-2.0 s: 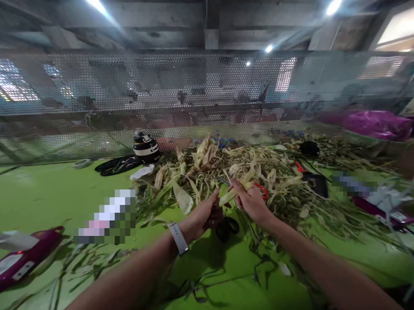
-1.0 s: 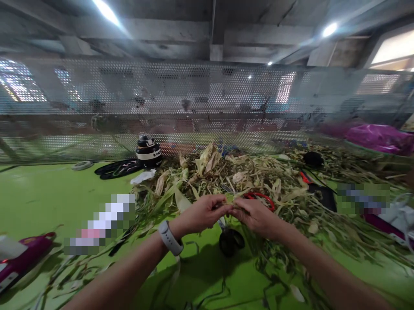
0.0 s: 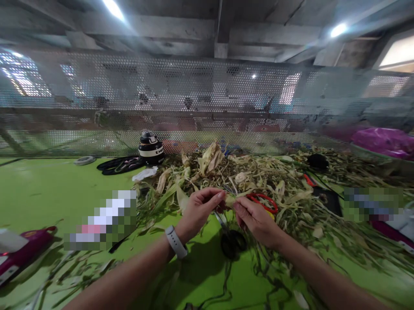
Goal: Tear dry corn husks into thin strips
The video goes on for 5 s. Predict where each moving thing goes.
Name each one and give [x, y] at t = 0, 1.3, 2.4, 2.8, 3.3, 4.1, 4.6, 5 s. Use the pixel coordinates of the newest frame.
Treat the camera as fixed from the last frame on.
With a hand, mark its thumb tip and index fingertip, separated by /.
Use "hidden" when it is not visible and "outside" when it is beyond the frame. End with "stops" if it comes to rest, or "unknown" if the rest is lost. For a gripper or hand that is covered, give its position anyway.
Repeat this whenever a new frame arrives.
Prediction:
pale dry corn husk strip: [230, 201] [230, 206] [222, 200] [214, 192] [210, 193] [220, 195] [220, 193] [230, 198]
left hand: [225, 196]/[226, 198] [227, 199]/[225, 192] [217, 186]/[219, 183] [198, 176]/[202, 172] [196, 174]/[201, 171] [233, 204]/[236, 204] [222, 195]/[224, 193] [229, 205]/[231, 206]
right hand: [234, 205]/[236, 216] [235, 205]/[232, 211] [229, 208]/[229, 220] [230, 204]/[226, 212] [224, 213]/[222, 220] [231, 205]/[232, 211] [229, 209]/[229, 217] [235, 200]/[229, 208]

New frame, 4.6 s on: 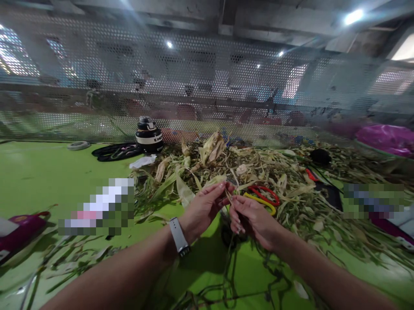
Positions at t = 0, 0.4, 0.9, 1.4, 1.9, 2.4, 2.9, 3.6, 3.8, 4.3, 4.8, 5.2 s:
pale dry corn husk strip: [223, 184] [234, 190] [239, 186] [240, 183] [200, 145] [214, 177] [208, 178] [207, 178] [207, 173] [241, 176] [233, 171] [218, 184]
left hand: [225, 186]/[227, 184] [233, 197]/[235, 198] [237, 204]/[237, 208] [238, 204]/[236, 208] [197, 156]/[203, 149] [198, 178]/[206, 174] [198, 180]/[204, 177] [200, 180]/[203, 176] [201, 179]/[205, 175] [235, 182]/[238, 178] [214, 172]/[219, 167] [208, 174]/[211, 170]
right hand: [233, 200]/[232, 209] [239, 192]/[232, 199] [239, 195]/[236, 194] [242, 193]/[234, 193] [269, 170]/[267, 169] [275, 179]/[274, 182] [301, 213]/[285, 209] [295, 127]/[289, 131] [261, 158]/[258, 160] [247, 174]/[237, 162] [272, 184]/[267, 186] [294, 192]/[296, 197]

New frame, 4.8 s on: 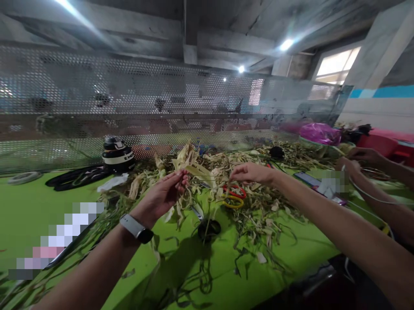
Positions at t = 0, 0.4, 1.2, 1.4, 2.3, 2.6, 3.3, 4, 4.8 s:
pale dry corn husk strip: [199, 174] [188, 187] [184, 193] [192, 194] [190, 195] [191, 195] [197, 199] [241, 188] [199, 190]
left hand: [183, 177]/[186, 172] [179, 180]/[181, 176] [175, 190]/[177, 189] [181, 194]/[184, 194] [181, 198]/[185, 197] [181, 199]/[185, 198] [187, 204]/[190, 208] [215, 177]/[219, 180] [194, 202]/[198, 207]
right hand: [231, 179]/[230, 181] [252, 182]/[256, 187] [254, 181]/[264, 183] [224, 184]/[225, 188] [198, 192]/[200, 195] [200, 187]/[202, 189] [204, 180]/[205, 183] [212, 188]/[206, 190] [204, 184]/[202, 186]

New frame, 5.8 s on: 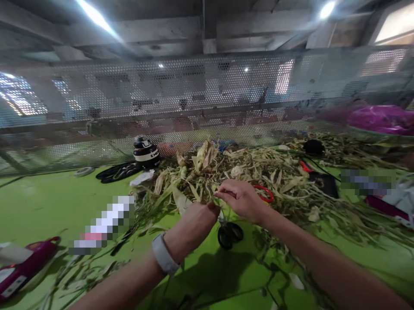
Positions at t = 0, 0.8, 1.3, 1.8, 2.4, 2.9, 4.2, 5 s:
pale dry corn husk strip: [219, 205] [220, 194] [210, 206] [211, 201] [215, 199] [216, 199] [217, 211] [224, 211]
left hand: [207, 214]/[213, 217] [211, 198]/[214, 195] [210, 198]/[211, 195] [211, 197]/[209, 197] [222, 210]/[224, 211] [219, 207]/[219, 210] [220, 217]/[224, 219] [221, 238]/[233, 233]
right hand: [216, 195]/[220, 200] [221, 183]/[227, 186] [212, 212]/[213, 214] [213, 197]/[217, 205] [214, 195]/[220, 203] [227, 208]/[223, 207] [222, 215]/[227, 216] [225, 210]/[227, 212]

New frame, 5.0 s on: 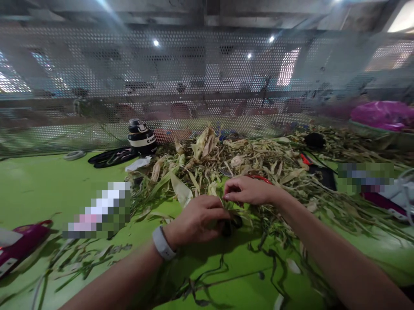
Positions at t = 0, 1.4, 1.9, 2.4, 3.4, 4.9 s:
pale dry corn husk strip: [225, 200] [228, 218] [227, 215] [223, 205] [225, 204] [225, 194]
left hand: [222, 226]/[234, 221] [228, 219]/[228, 222] [229, 213]/[225, 222] [223, 199]/[224, 202] [222, 210]/[226, 208] [218, 208]/[225, 203]
right hand: [226, 199]/[228, 201] [222, 200]/[222, 200] [219, 191]/[222, 192] [230, 215]/[240, 226] [229, 210]/[239, 222] [228, 195]/[230, 202]

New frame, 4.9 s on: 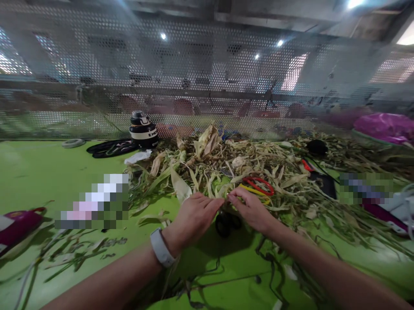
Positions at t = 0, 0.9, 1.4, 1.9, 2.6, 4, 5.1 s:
pale dry corn husk strip: [225, 195] [236, 217] [237, 211] [228, 207] [220, 204] [225, 205] [218, 191]
left hand: [217, 208]/[225, 204] [238, 253]/[252, 255] [233, 220]/[234, 229] [215, 193]/[216, 194] [218, 195]/[219, 204] [220, 201]/[228, 199] [205, 183]/[204, 185]
right hand: [229, 195]/[229, 203] [242, 193]/[247, 203] [240, 197]/[245, 203] [238, 206]/[241, 216] [233, 196]/[235, 202] [233, 199]/[228, 200] [253, 171]/[255, 176]

